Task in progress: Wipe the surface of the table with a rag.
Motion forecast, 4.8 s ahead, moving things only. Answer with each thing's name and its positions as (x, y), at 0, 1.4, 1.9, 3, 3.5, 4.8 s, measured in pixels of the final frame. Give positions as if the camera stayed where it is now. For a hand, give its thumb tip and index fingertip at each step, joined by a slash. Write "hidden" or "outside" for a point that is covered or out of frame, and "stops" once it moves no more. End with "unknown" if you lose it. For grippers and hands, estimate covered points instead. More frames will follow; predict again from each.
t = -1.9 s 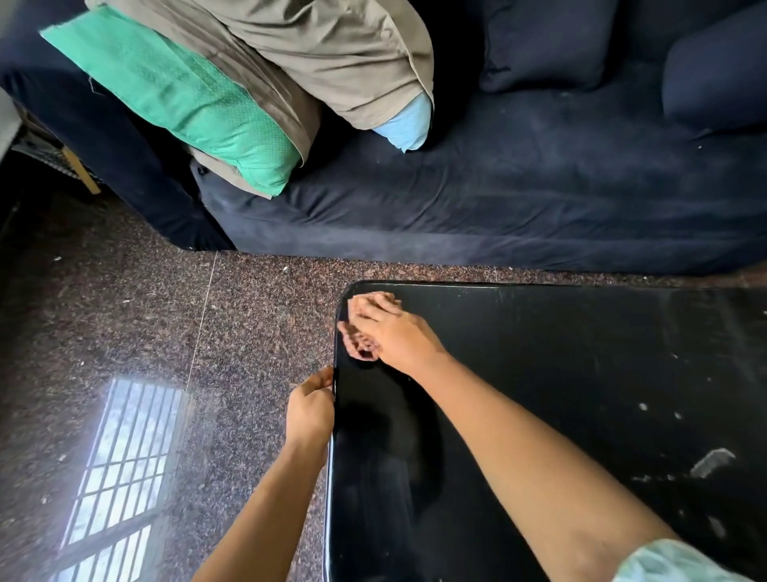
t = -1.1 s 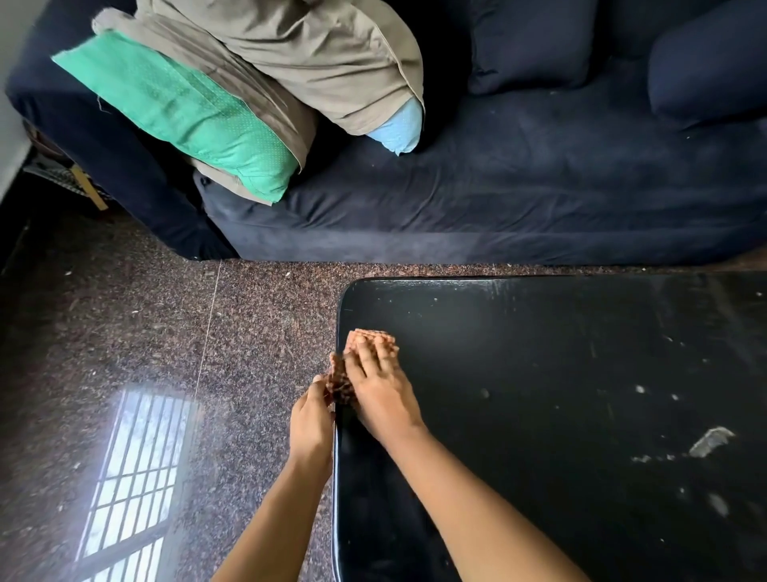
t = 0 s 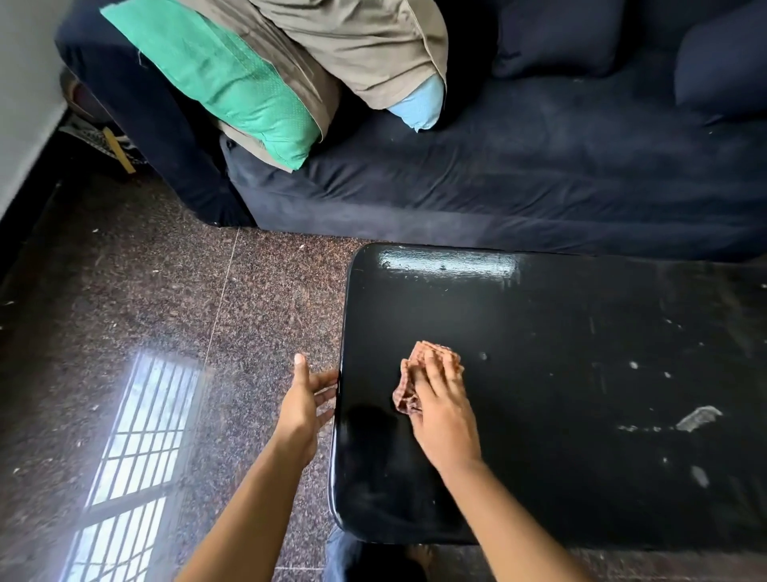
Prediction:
red checkered rag: (422, 372) (420, 502) (418, 533) (311, 450) (303, 483) outside
left hand: (299, 356)/(342, 373) (287, 418)/(334, 424) (289, 434)/(330, 436) (231, 477)/(278, 467) (202, 483)/(247, 465) outside
right hand: (416, 415)/(423, 369) outside/(417, 512) outside/(410, 539) (288, 473)/(295, 451) (320, 478)/(304, 477) outside

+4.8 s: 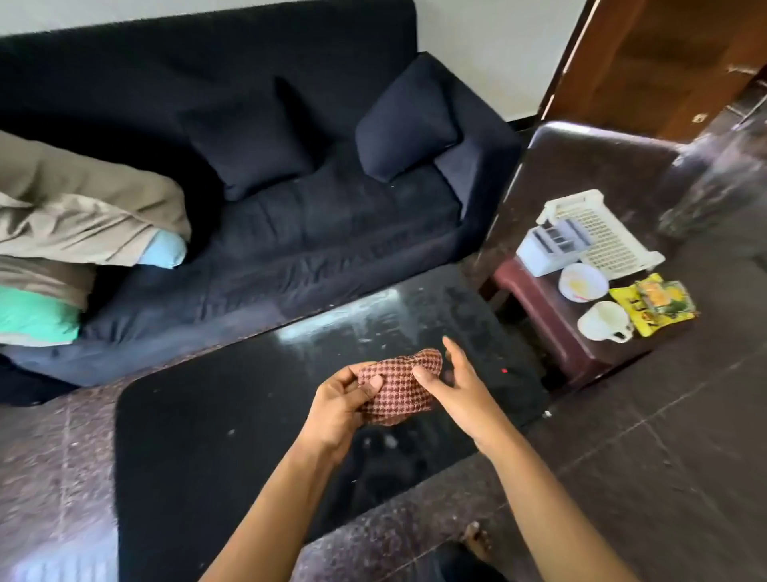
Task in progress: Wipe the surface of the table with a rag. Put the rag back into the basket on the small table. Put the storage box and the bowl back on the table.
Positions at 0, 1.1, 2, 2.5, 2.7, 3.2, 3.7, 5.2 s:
red checkered rag: (398, 386) (614, 264) (609, 263) stops
white compartment storage box: (554, 246) (554, 246) (554, 246) (563, 245) (560, 247) (439, 280) (229, 376) (225, 396)
white bowl with food: (584, 282) (584, 282) (584, 282) (587, 284) (593, 282) (509, 297) (335, 375) (292, 384)
left hand: (384, 386)/(385, 375) (636, 242)/(619, 233) (656, 233)/(639, 214) (587, 253)/(564, 211) (585, 254)/(560, 214) (470, 289)/(433, 235) (227, 396)/(194, 340) (212, 423)/(174, 369)
right hand: (411, 368)/(435, 334) (680, 232)/(669, 231) (645, 238)/(630, 229) (606, 264)/(598, 262) (612, 259)/(605, 261) (527, 272)/(518, 274) (360, 361)/(363, 363) (311, 370)/(308, 375)

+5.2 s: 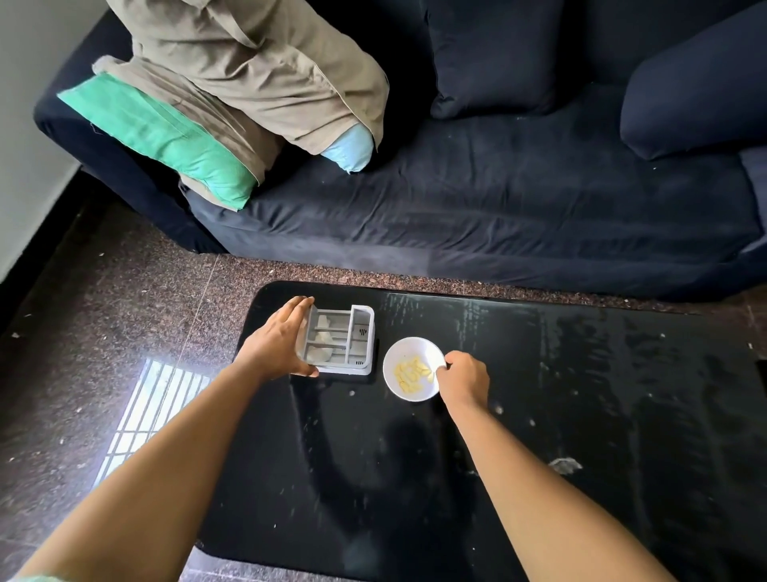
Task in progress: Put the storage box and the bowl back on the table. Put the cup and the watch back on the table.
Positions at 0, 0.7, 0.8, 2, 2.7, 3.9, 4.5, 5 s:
white compartment storage box: (337, 340) (317, 336) stops
white bowl with food: (413, 368) (391, 363) stops
cream cup: outside outside outside outside (502, 396) (521, 412) (493, 399) (493, 399)
gold wristwatch: hidden hidden hidden outside (742, 416) (691, 392) (664, 364) (652, 360)
left hand: (319, 376)/(305, 291) (620, 435)/(594, 397) outside/(752, 448) outside (549, 433)/(539, 377) (607, 443)/(546, 354) (624, 364)/(633, 371) (599, 357)/(597, 359)
right hand: (451, 371)/(445, 375) (721, 432)/(719, 426) outside outside (725, 423)/(719, 410) (676, 406)/(673, 375) (707, 369)/(707, 366) (701, 369)/(703, 367)

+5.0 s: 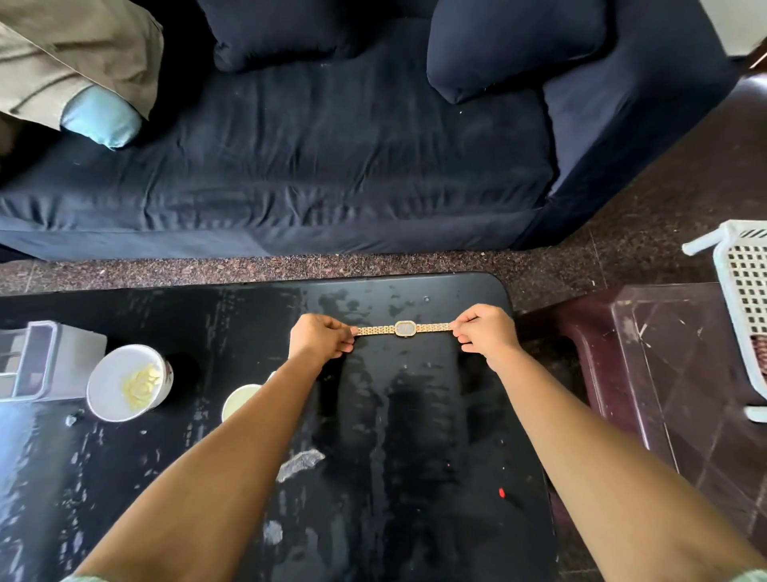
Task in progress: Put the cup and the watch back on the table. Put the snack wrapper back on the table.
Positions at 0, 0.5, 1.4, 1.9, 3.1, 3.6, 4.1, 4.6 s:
green snack packet: outside outside outside outside (554, 529) (455, 482) (362, 446) (364, 448)
yellow ZOFF snack packet: outside outside outside outside (525, 515) (437, 446) (462, 450) (446, 441)
left hand: (355, 332)/(352, 335) (343, 333)/(344, 340) (660, 466)/(656, 452) outside (609, 577)/(544, 497) (482, 541)/(445, 519) (371, 466)/(336, 462) (384, 495)/(360, 436)
right hand: (459, 329)/(456, 327) (451, 323)/(460, 325) outside outside outside/(589, 554) (485, 523)/(465, 483) (468, 486)/(475, 471) (454, 472)/(500, 422)

